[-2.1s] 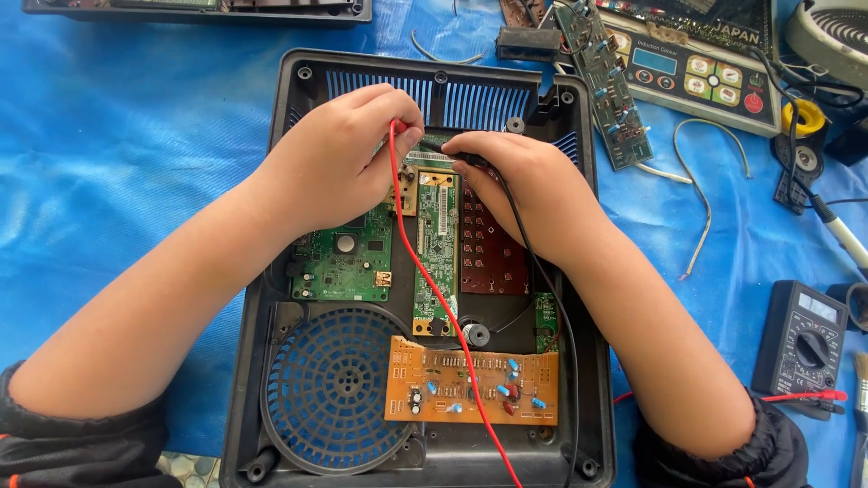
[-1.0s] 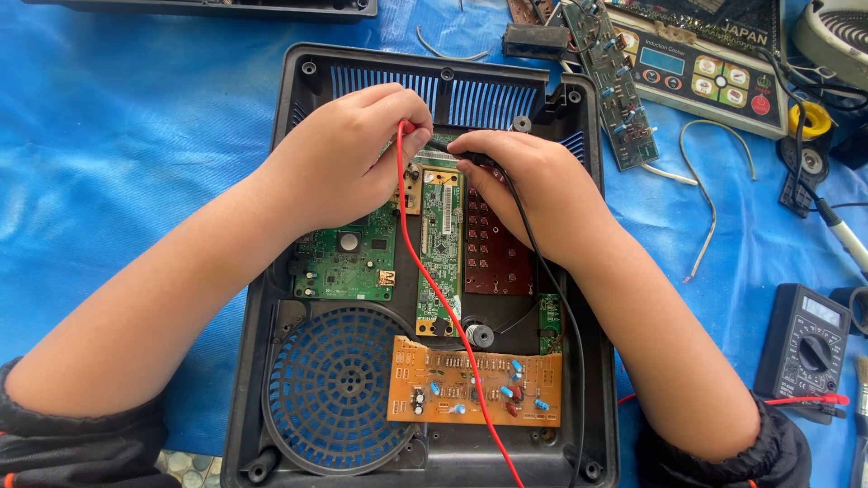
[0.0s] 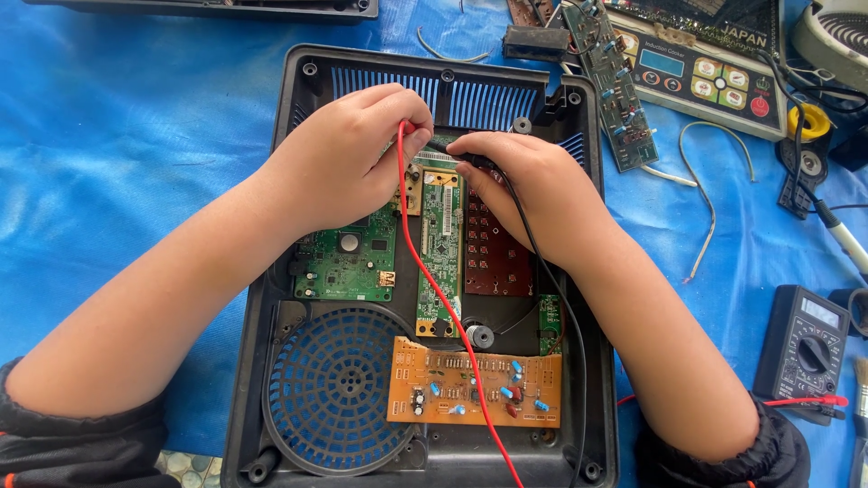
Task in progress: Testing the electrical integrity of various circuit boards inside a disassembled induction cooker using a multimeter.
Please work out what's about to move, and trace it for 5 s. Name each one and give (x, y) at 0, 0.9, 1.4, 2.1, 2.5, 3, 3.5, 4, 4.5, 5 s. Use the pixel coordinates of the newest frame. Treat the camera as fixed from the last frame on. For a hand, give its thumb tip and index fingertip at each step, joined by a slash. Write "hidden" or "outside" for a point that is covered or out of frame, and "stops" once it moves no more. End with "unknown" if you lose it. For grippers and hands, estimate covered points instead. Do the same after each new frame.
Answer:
right hand: (460, 170)/(453, 151) (455, 181)/(440, 154) stops

